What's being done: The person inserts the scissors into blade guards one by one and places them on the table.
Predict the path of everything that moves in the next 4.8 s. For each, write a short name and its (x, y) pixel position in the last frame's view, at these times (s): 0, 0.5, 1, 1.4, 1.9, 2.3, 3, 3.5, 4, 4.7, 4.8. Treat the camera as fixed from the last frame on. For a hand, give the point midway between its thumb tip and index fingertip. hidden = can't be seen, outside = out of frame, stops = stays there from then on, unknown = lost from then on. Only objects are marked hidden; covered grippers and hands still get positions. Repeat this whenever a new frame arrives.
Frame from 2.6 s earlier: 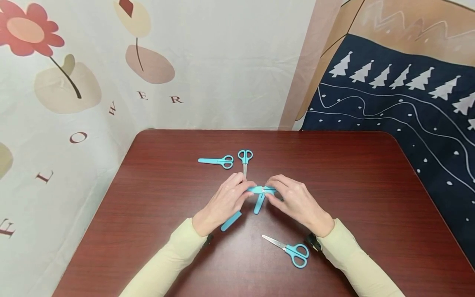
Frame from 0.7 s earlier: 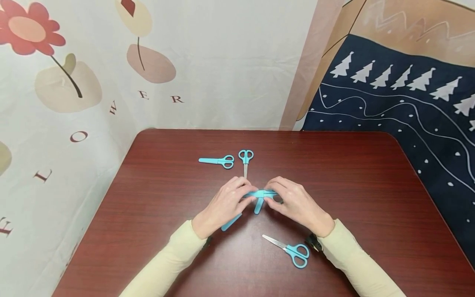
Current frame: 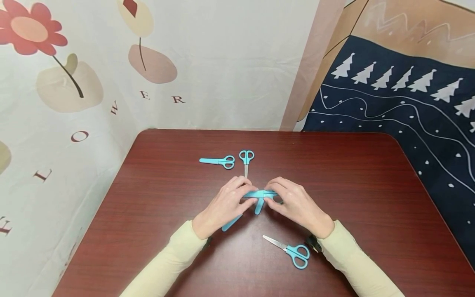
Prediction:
blue-handled scissors: (263, 194) (263, 195) (254, 194) (233, 187) (220, 182) (218, 179) stops
blue blade guard: (252, 194) (251, 195) (241, 193) (220, 186) (208, 181) (207, 178) stops
left hand: (250, 197) (249, 196) (236, 195) (218, 189) (208, 183) (205, 180) (204, 179) (207, 176) (219, 187) (210, 199) (207, 200)
right hand: (260, 197) (256, 198) (262, 192) (275, 191) (283, 190) (285, 191) (285, 191) (284, 191) (272, 184) (244, 171) (241, 171)

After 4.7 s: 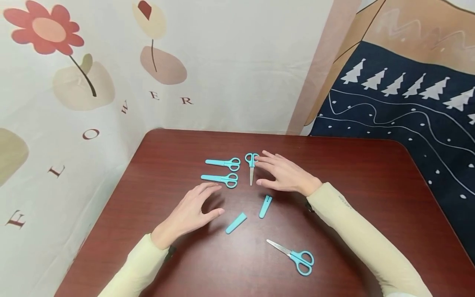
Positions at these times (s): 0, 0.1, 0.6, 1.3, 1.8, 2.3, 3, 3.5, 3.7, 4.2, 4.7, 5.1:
blue-handled scissors: (252, 167) (252, 167) (252, 168) (263, 168) (264, 168) (265, 169) (270, 166) (282, 164) (287, 165) (294, 168) (298, 173) (302, 174)
left hand: (215, 200) (213, 201) (211, 206) (215, 206) (215, 207) (216, 208) (228, 211) (236, 217) (235, 221) (231, 217) (233, 223) (233, 223)
right hand: (250, 174) (247, 173) (241, 170) (263, 174) (258, 168) (261, 170) (266, 168) (278, 167) (283, 168) (291, 171) (295, 175) (297, 178)

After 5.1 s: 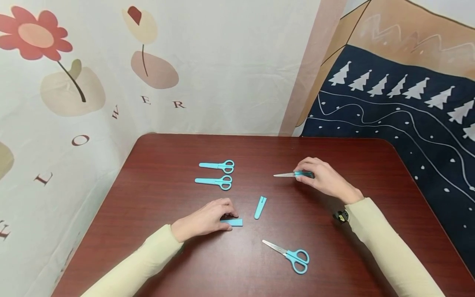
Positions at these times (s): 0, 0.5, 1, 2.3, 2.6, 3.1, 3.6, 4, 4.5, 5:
blue-handled scissors: (294, 174) (297, 180) (295, 184) (287, 190) (283, 191) (278, 195) (276, 196) (274, 196) stops
blue blade guard: (232, 223) (231, 222) (230, 210) (231, 193) (233, 192) (238, 192) (239, 195) (240, 196) (242, 197) (244, 197)
left hand: (228, 225) (226, 224) (224, 212) (226, 196) (227, 195) (232, 195) (233, 197) (234, 198) (236, 199) (237, 199)
right hand: (290, 178) (293, 183) (291, 189) (283, 195) (280, 196) (275, 199) (273, 198) (271, 199) stops

